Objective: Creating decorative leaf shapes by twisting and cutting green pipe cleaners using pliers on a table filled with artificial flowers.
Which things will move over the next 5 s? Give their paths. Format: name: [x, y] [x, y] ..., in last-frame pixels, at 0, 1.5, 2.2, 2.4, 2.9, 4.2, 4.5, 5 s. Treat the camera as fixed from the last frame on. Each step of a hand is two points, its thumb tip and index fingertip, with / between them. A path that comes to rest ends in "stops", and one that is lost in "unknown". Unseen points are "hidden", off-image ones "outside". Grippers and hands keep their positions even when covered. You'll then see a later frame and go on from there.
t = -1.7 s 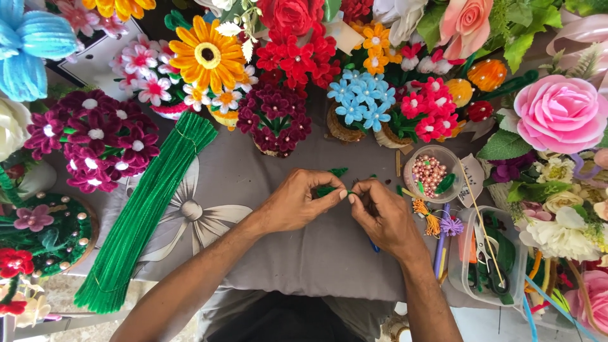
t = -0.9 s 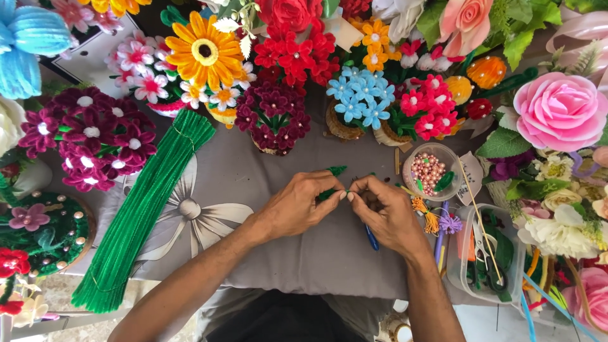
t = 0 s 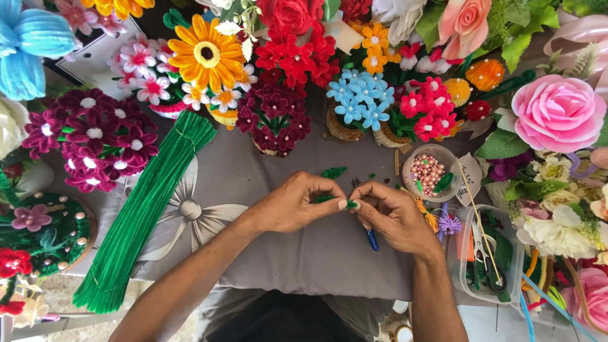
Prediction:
small green pipe cleaner leaf: [334, 200] [327, 184] [324, 182] [322, 181] [349, 175] [341, 191] [349, 184] [350, 182]
left hand: [342, 204]/[342, 211] [340, 178]/[344, 176] [337, 172]/[342, 173] [337, 172]/[344, 176] [347, 177]/[350, 176] [342, 190]/[341, 193] [345, 187]/[346, 193] [342, 183]/[348, 180]
right hand: [356, 204]/[351, 206] [347, 180]/[347, 177] [350, 176]/[348, 177] [347, 177]/[345, 178] [355, 175]/[354, 177] [352, 193]/[354, 193] [358, 184]/[357, 181] [363, 176]/[353, 180]

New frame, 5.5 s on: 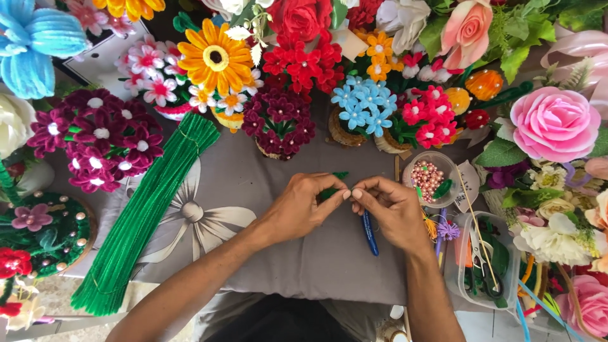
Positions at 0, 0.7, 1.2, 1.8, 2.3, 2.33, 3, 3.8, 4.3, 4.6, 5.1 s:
small green pipe cleaner leaf: [331, 193] [342, 197] [350, 179] [346, 180] [348, 173] [349, 174] [348, 181] stops
left hand: [346, 192]/[347, 200] [341, 195]/[341, 200] [343, 175]/[347, 176] [343, 175]/[347, 178] [339, 167]/[342, 167] [340, 168]/[343, 168] [342, 170]/[346, 183] [344, 173]/[345, 171] [347, 180]/[348, 179] [346, 179]/[347, 181] [346, 180]/[343, 189]
right hand: [355, 192]/[353, 194] [350, 194]/[347, 196] [366, 185]/[363, 185] [355, 188]/[352, 182] [362, 184]/[362, 176] [362, 185]/[362, 177] [358, 189]/[356, 184] [352, 196]/[349, 194] stops

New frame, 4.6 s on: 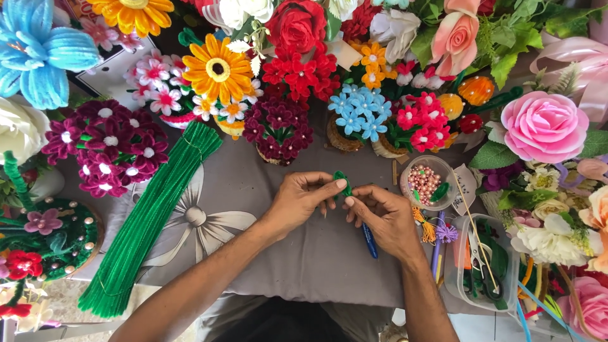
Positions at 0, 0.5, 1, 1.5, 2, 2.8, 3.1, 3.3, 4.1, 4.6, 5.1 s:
small green pipe cleaner leaf: [343, 184] [342, 185] [342, 186] [340, 189] [339, 193] [337, 192] [335, 195] [336, 189] [341, 184] [338, 190] [344, 185]
left hand: [344, 184]/[344, 186] [344, 185]/[341, 194] [342, 177]/[340, 190] [339, 178]/[338, 187] [338, 182]/[340, 183] [338, 179]/[338, 184] [337, 184]/[336, 188] [337, 178]/[336, 182] [336, 170]/[341, 181] [339, 177]/[338, 187] [337, 176]/[343, 179]

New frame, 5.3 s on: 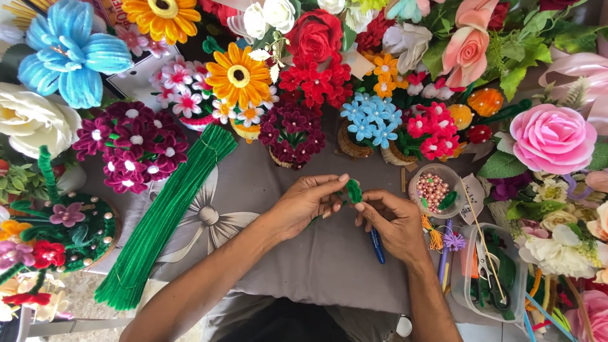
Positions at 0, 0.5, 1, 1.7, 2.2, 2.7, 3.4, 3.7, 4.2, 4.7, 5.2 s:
long green pipe cleaner: hidden hidden hidden hidden hidden hidden hidden hidden hidden [184, 211] [190, 229]
left hand: [349, 179]/[355, 185] [350, 183]/[356, 184] [262, 187]/[259, 142] [222, 235]/[222, 206] [178, 234]/[147, 200] [174, 226]/[164, 207] [173, 228]/[170, 203] [168, 227]/[172, 205] [173, 221]/[170, 221] [178, 223]/[173, 221] [173, 225]/[172, 222]
right hand: [359, 205]/[356, 202] [357, 209]/[353, 208] [355, 212]/[351, 212] [352, 203]/[353, 193] [348, 196]/[352, 182] [195, 209]/[199, 214] [184, 197]/[189, 204] [184, 200]/[188, 203] [183, 198]/[188, 205] [184, 201]/[187, 206] [179, 236]/[187, 246]

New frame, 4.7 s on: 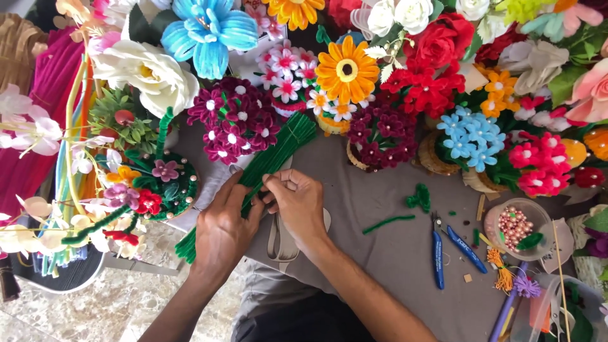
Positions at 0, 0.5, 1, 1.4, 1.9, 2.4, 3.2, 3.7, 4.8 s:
long green pipe cleaner: [262, 188] [274, 208] [396, 217] [356, 277] [362, 277] [385, 275] [389, 280] [390, 296] [428, 267]
left hand: [254, 198]/[251, 195] [251, 199]/[250, 196] [258, 223]/[257, 187] [358, 234]/[370, 236] [349, 231]/[365, 234] [342, 233]/[350, 245] [404, 226]/[415, 218] [410, 229]/[421, 227] [439, 204]/[441, 198]
right hand: [264, 179]/[265, 184] [263, 212]/[270, 223] [374, 230]/[375, 233] [350, 282]/[354, 291] [360, 284]/[360, 289] [441, 273]/[440, 276] [414, 228]/[405, 230] [411, 234]/[404, 242] [435, 223]/[429, 224]

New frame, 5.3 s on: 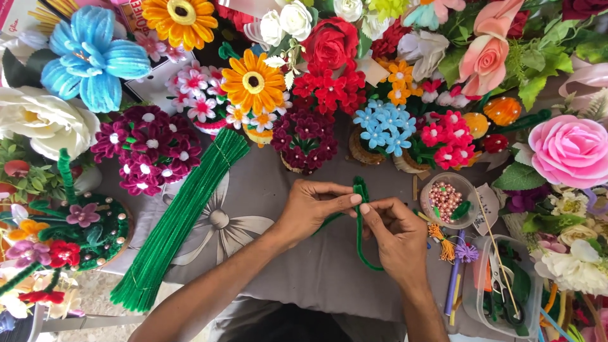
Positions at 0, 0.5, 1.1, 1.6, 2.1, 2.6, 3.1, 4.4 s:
long green pipe cleaner: [362, 258] [361, 256] [361, 255] [365, 227] [361, 221] [363, 218] [364, 223] [359, 225]
left hand: [357, 200]/[359, 193] [356, 200]/[359, 192] [358, 199]/[357, 190] [352, 189]/[353, 185] [349, 189]/[349, 185] [344, 185]/[342, 185] [339, 182]/[335, 185] [341, 184]/[337, 188]
right hand: [365, 209]/[362, 214] [361, 208]/[359, 214] [360, 210]/[358, 214] [352, 216]/[359, 199] [355, 217]/[363, 202] [360, 223]/[367, 211] [363, 236]/[372, 222] [366, 257]/[374, 250]

